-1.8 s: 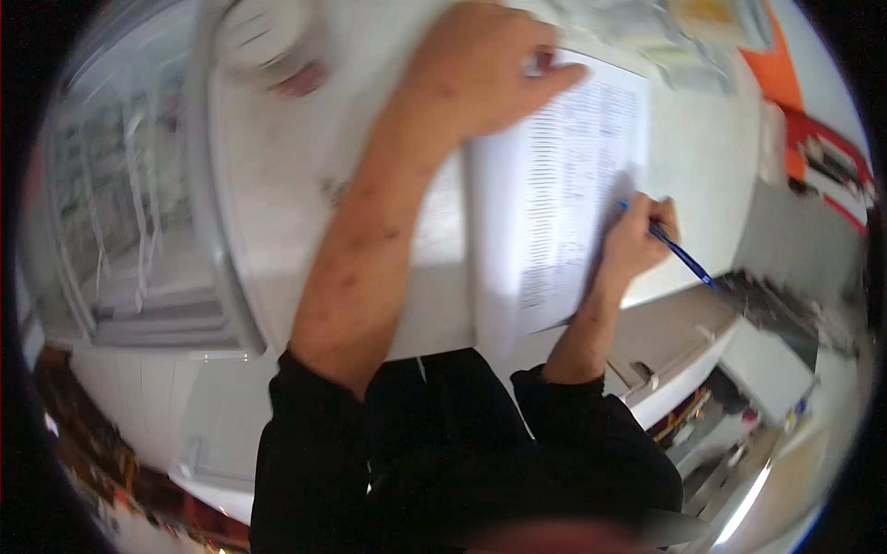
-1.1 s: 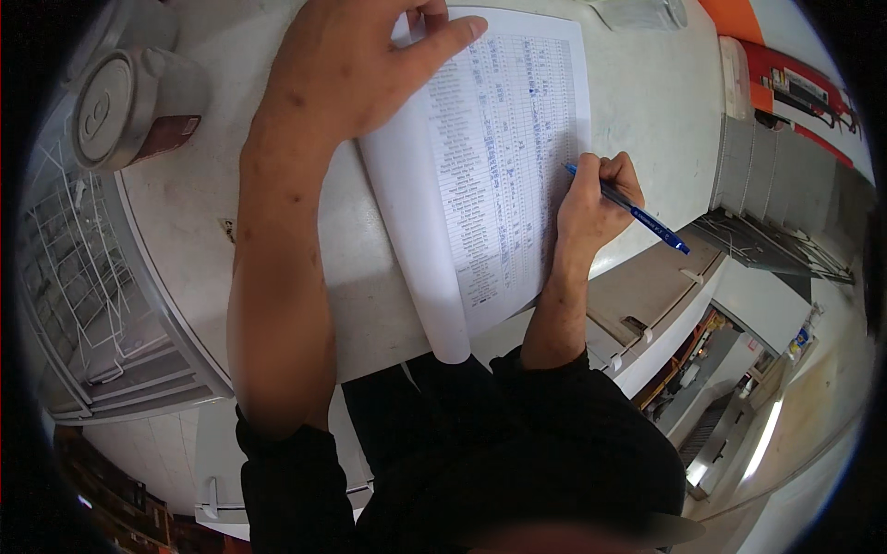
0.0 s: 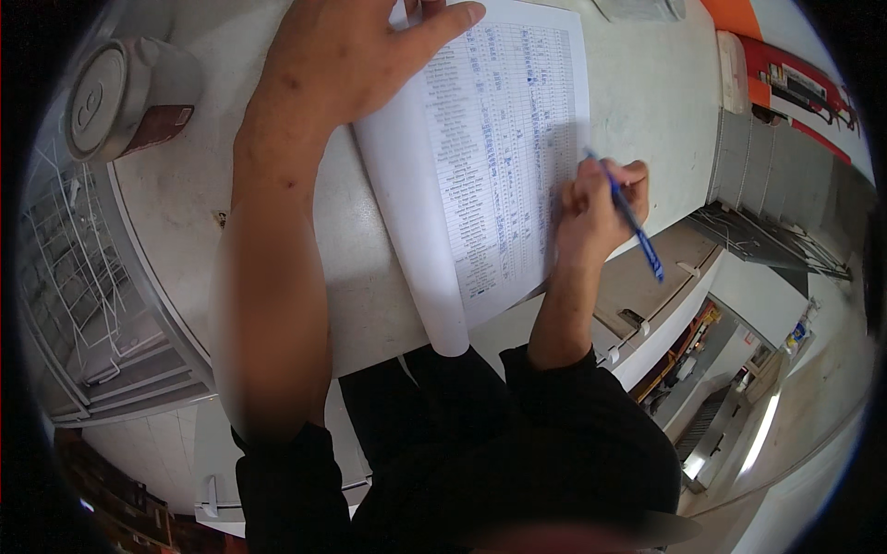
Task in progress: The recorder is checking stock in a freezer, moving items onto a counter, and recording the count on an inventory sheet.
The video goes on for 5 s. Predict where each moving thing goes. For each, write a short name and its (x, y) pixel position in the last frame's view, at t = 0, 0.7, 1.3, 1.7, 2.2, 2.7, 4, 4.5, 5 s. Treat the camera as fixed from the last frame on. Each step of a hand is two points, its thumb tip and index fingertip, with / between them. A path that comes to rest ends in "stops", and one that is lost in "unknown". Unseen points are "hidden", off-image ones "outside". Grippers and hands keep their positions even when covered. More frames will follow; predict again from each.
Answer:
blue ballpoint pen: (626, 216) (558, 275) (568, 275) (577, 267) (611, 242) (628, 238) (620, 243) (555, 294) (541, 285)
left hand: (462, 18)/(415, 24) (478, 10)/(425, 16) (480, 6)/(427, 8) (471, 3)/(420, 10) (480, 5)/(429, 13) outside/(414, 9) (478, 39)/(435, 37) (469, 10)/(417, 17) (466, 6)/(417, 14)
right hand: (593, 157)/(613, 178) (513, 210)/(533, 248) (525, 211)/(542, 245) (538, 203)/(551, 239) (591, 188)/(595, 219) (607, 189)/(613, 219) (619, 186)/(607, 207) (493, 220)/(520, 242) (499, 208)/(517, 247)

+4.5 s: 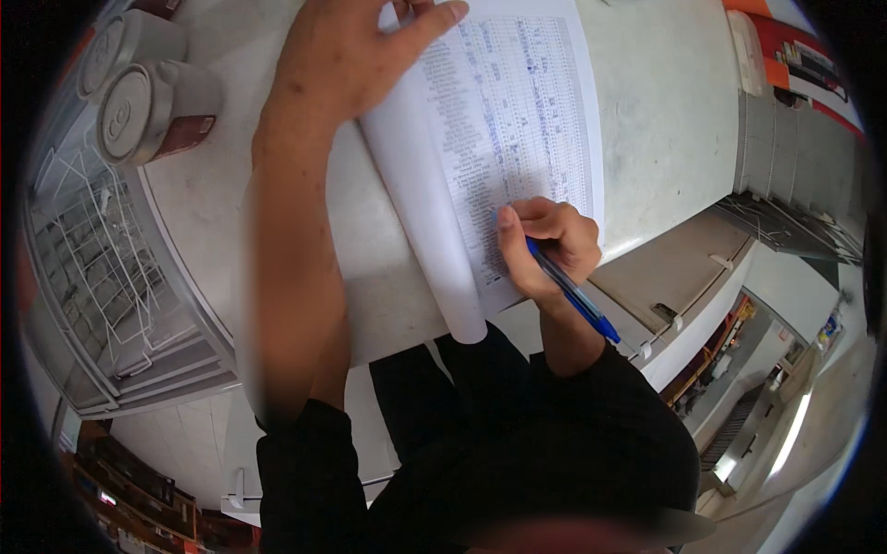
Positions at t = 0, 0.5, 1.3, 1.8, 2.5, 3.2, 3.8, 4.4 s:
blue ballpoint pen: (565, 283) (551, 274) (617, 231) (618, 225) (632, 233) (630, 221) (643, 200) (642, 175)
left hand: (456, 16)/(411, 28) (451, 13)/(409, 25) (433, 22)/(400, 20) (425, 19)/(396, 13) (439, 34)/(409, 38) (443, 29)/(415, 32) (457, 33)/(482, 11) (471, 24)/(495, 6)
right hand: (502, 212)/(530, 233) (507, 200)/(526, 237) (595, 165)/(598, 196) (596, 163)/(600, 194) (619, 173)/(625, 205) (621, 156)/(609, 195) (633, 142)/(626, 172) (638, 127)/(628, 158)

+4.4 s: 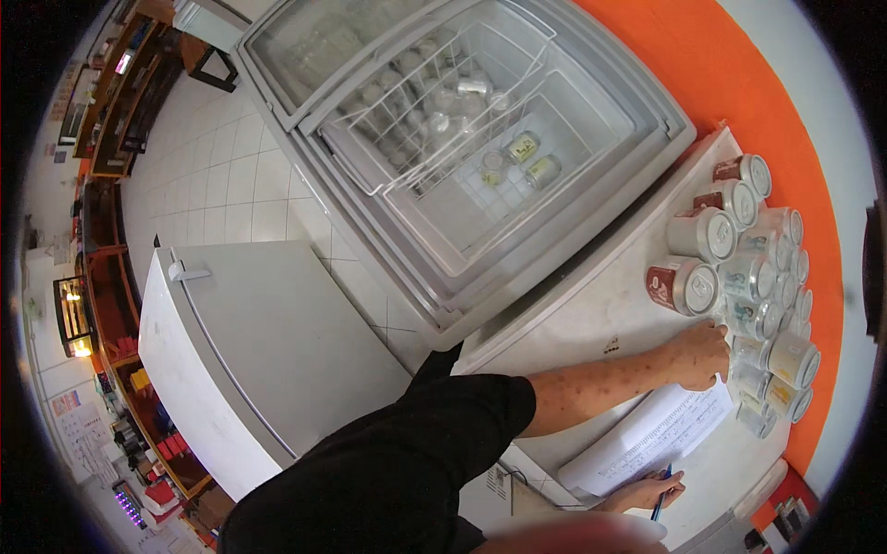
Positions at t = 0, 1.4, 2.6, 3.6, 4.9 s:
blue ballpoint pen: (661, 494) (617, 494) (625, 508) (640, 511) (636, 506)
left hand: (708, 379)/(718, 382) (706, 369)/(713, 375) (705, 363)/(709, 369) (707, 367)/(716, 373) (697, 357)/(704, 365)
right hand: (685, 474)/(665, 482) (632, 451)/(626, 472) (643, 475)/(634, 491) (657, 481)/(647, 495) (651, 477)/(642, 491)

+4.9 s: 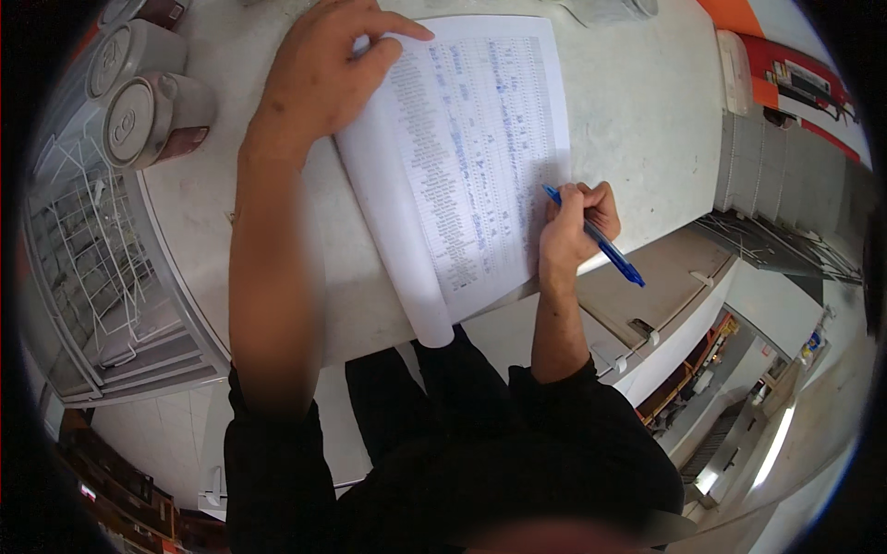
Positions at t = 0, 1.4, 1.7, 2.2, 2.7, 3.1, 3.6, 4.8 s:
blue ballpoint pen: (595, 235) (567, 218) (595, 211) (603, 197) (616, 181) (608, 193) (603, 209) (601, 210)
left hand: (384, 48)/(418, 37) (385, 64)/(410, 54) (429, 53)/(445, 48) (437, 41)/(452, 39) (449, 26)/(447, 29) (436, 37)/(444, 32) (413, 37)/(436, 32) (402, 33)/(419, 29)
right hand: (571, 187)/(579, 213) (553, 176)/(555, 197) (579, 173)/(580, 195) (580, 161)/(586, 186) (593, 147)/(596, 171) (594, 154)/(593, 176) (568, 152)/(581, 181) (578, 169)/(585, 196)

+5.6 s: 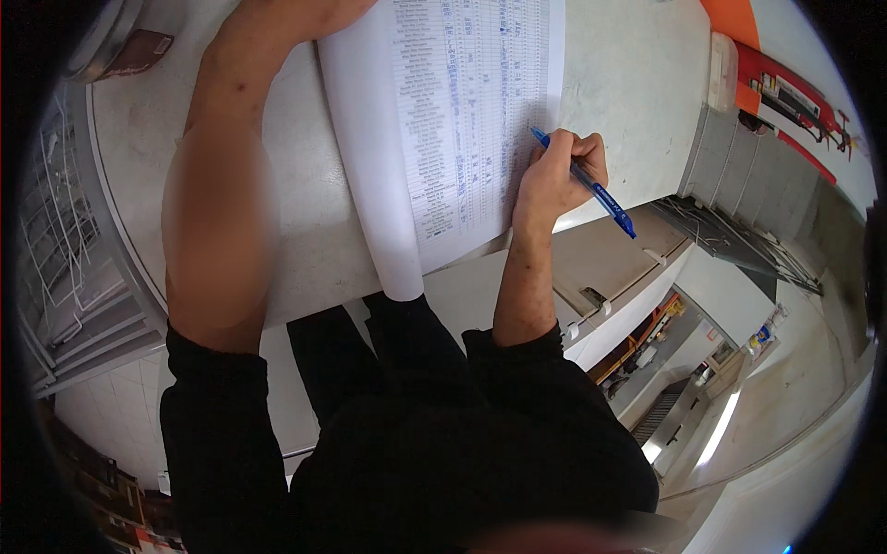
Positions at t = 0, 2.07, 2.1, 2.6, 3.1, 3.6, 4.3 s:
blue ballpoint pen: (585, 181) (565, 178) stops
right hand: (564, 134)/(569, 163) (547, 130)/(552, 159) (546, 129)/(551, 158) (547, 127)/(549, 156) (545, 122)/(547, 150) stops

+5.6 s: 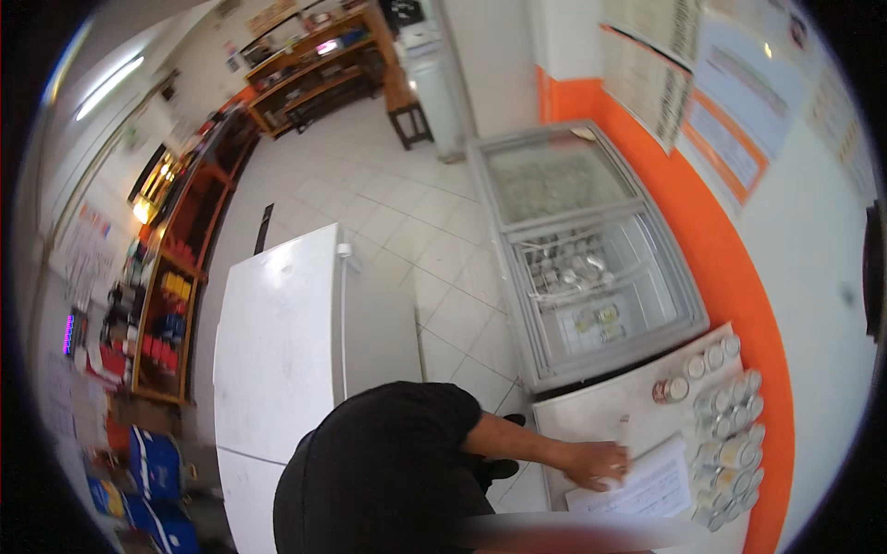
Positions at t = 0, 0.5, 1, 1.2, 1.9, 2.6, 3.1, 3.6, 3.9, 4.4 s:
blue ballpoint pen: hidden (642, 449) (537, 284) (515, 246) (260, 42) (470, 196) (520, 371) outside outside outside
left hand: (600, 486)/(615, 480) (372, 360)/(358, 340) (378, 366)/(348, 353) (376, 345)/(361, 348) (373, 258)/(364, 259) (363, 222)/(359, 212) (489, 230)/(502, 214) (543, 414)/(565, 413) (597, 423)/(612, 406) (618, 415)/(625, 394)
right hand: (640, 538)/(633, 539) (646, 420)/(638, 418) (529, 261)/(519, 263) (508, 233)/(503, 220) (270, 50)/(261, 34) (459, 197)/(459, 187) (515, 354)/(519, 354) outside outside outside

